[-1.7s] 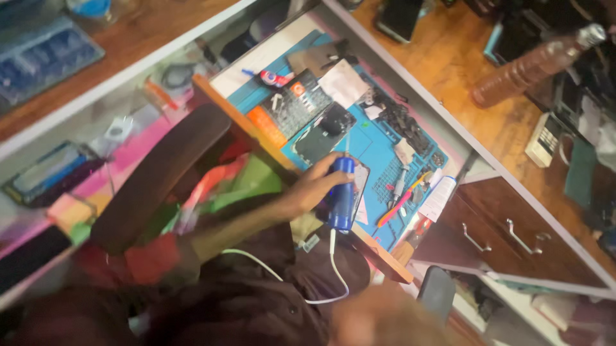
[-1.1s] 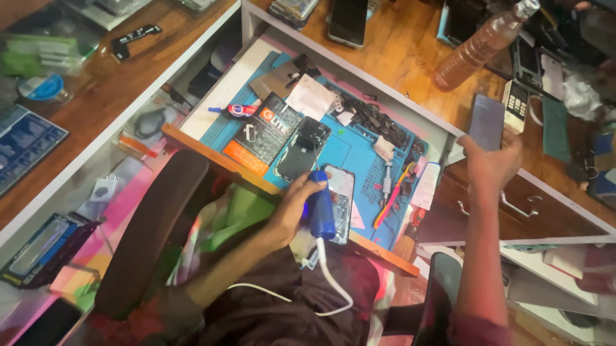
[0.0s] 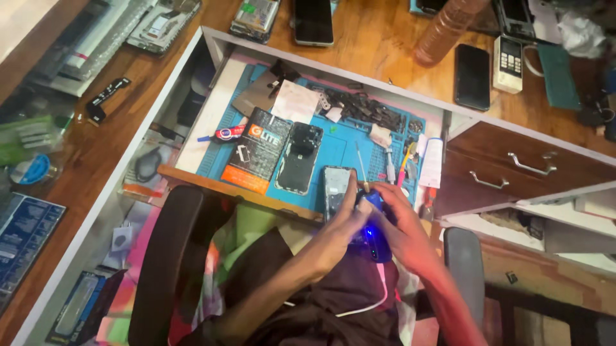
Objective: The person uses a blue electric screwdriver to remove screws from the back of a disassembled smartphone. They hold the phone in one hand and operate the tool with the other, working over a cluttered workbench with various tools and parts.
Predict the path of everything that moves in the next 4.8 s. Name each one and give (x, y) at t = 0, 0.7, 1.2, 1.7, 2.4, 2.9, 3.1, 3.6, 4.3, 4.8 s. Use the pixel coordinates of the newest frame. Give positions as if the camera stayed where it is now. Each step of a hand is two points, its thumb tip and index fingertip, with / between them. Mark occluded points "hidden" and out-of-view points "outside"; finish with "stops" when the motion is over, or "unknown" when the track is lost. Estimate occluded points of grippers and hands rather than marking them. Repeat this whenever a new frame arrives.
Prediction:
blue electric screwdriver: (373, 229) (369, 263) (371, 248) (375, 252) (392, 276) (388, 278) (387, 278) (397, 266) (450, 268) (419, 259)
left hand: (363, 206)/(350, 172) (361, 184)/(377, 185) (367, 179)/(378, 180) (370, 180)/(381, 180) (400, 199)/(410, 204) (395, 201)/(404, 207) (392, 197)/(402, 201) (422, 129)/(427, 138) (492, 188)/(490, 183) (432, 164)/(425, 156)
right hand: (368, 207)/(364, 185) (377, 232)/(360, 218) (367, 232)/(370, 213) (370, 235)/(376, 218) (390, 242)/(381, 232) (382, 249)/(380, 235) (381, 249)/(378, 236) (412, 234)/(395, 224) (488, 242)/(452, 224) (404, 232)/(412, 222)

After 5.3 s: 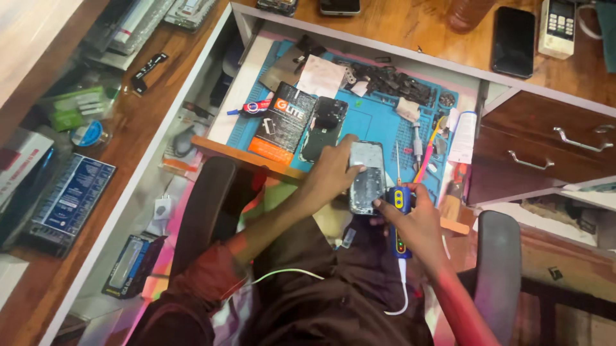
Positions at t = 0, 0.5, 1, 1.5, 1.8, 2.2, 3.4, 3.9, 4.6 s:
blue electric screwdriver: (400, 220) (385, 204) (410, 173) (399, 172) (394, 178) (357, 216) (309, 217) (308, 214) (303, 213)
disassembled smartphone frame: (367, 177) (337, 150) (334, 144) (329, 153) (319, 150) (304, 140) (234, 100) (244, 107) (249, 108)
left hand: (362, 165)/(354, 137) (338, 126)/(351, 121) (334, 114)/(362, 120) (338, 127)/(364, 138) (327, 122)/(356, 130) (303, 118)/(337, 114) (262, 84)/(313, 85) (272, 94)/(318, 92) (272, 100)/(319, 94)
right hand: (378, 201)/(397, 189) (365, 184)/(383, 166) (415, 148)/(402, 136) (400, 151)/(389, 132) (395, 156)/(379, 148) (356, 197)/(356, 191) (295, 218)/(297, 190) (295, 206)/(299, 183) (290, 204)/(292, 183)

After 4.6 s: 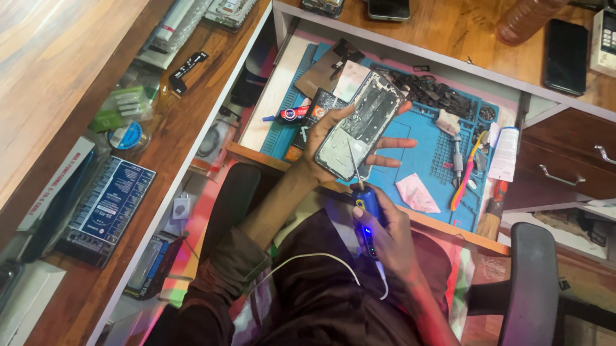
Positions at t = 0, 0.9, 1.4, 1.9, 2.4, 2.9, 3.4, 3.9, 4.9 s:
disassembled smartphone frame: (360, 126) (352, 120) (360, 127) (360, 136) (357, 136) (358, 139) (359, 139) (362, 139) (346, 110)
left hand: (351, 103)/(398, 98) (335, 115)/(377, 95) (351, 104)/(398, 103) (359, 104)/(399, 115) (357, 107)/(397, 116) (357, 109)/(397, 117) (356, 110)/(398, 120) (359, 110)/(405, 129) (337, 105)/(333, 54)
right hand: (355, 210)/(354, 187) (349, 210)/(345, 190) (355, 217)/(354, 191) (356, 217)/(356, 193) (357, 217)/(357, 192) (355, 217)/(356, 189) (356, 215)/(356, 190) (358, 212)/(357, 189) (358, 204)/(355, 174)

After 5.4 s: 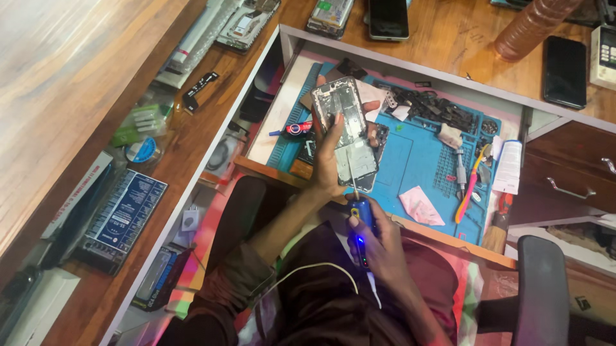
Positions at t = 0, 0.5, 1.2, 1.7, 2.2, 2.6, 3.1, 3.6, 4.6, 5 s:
disassembled smartphone frame: (345, 130) (342, 132) (342, 132) (341, 133) (339, 132) (349, 134) (351, 137) stops
left hand: (337, 116)/(322, 81) (337, 119)/(319, 84) (338, 121)/(317, 85) (337, 121)/(316, 85) (336, 121)/(315, 84) (347, 124)/(333, 87) (348, 126)/(335, 89) stops

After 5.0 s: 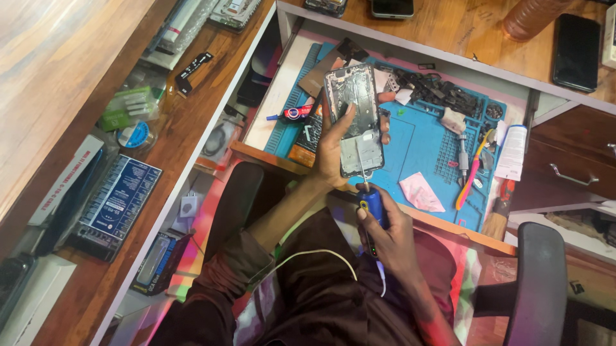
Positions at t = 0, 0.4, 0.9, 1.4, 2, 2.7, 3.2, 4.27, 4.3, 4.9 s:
left hand: (349, 106)/(341, 66) (325, 96)/(372, 82) (332, 98)/(362, 76) (338, 98)/(357, 75) (349, 101)/(350, 72) (335, 103)/(340, 68) (339, 103)/(375, 101) (330, 105)/(337, 73) (330, 104)/(338, 74) (329, 103)/(343, 76)

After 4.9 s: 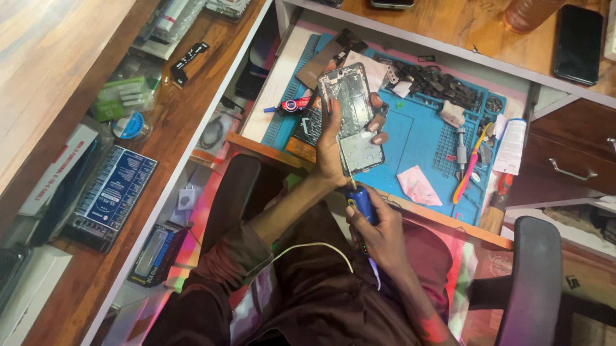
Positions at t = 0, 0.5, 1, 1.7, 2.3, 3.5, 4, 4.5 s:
blue electric screwdriver: (360, 218) (372, 220) (369, 219) (363, 219) (372, 222) (378, 220) stops
disassembled smartphone frame: (351, 118) (351, 116) (357, 115) (358, 117) (360, 118) (380, 107) stops
left hand: (331, 101)/(346, 74) (331, 99)/(347, 70) (337, 100)/(359, 80) (341, 101)/(372, 91) (332, 100)/(372, 88) (367, 153)/(376, 78) (372, 152)/(370, 75) (375, 153)/(371, 76)
right hand: (348, 209)/(350, 186) (360, 209)/(360, 187) (358, 209)/(358, 185) (352, 210)/(353, 188) (361, 211)/(360, 188) (369, 208)/(365, 185) stops

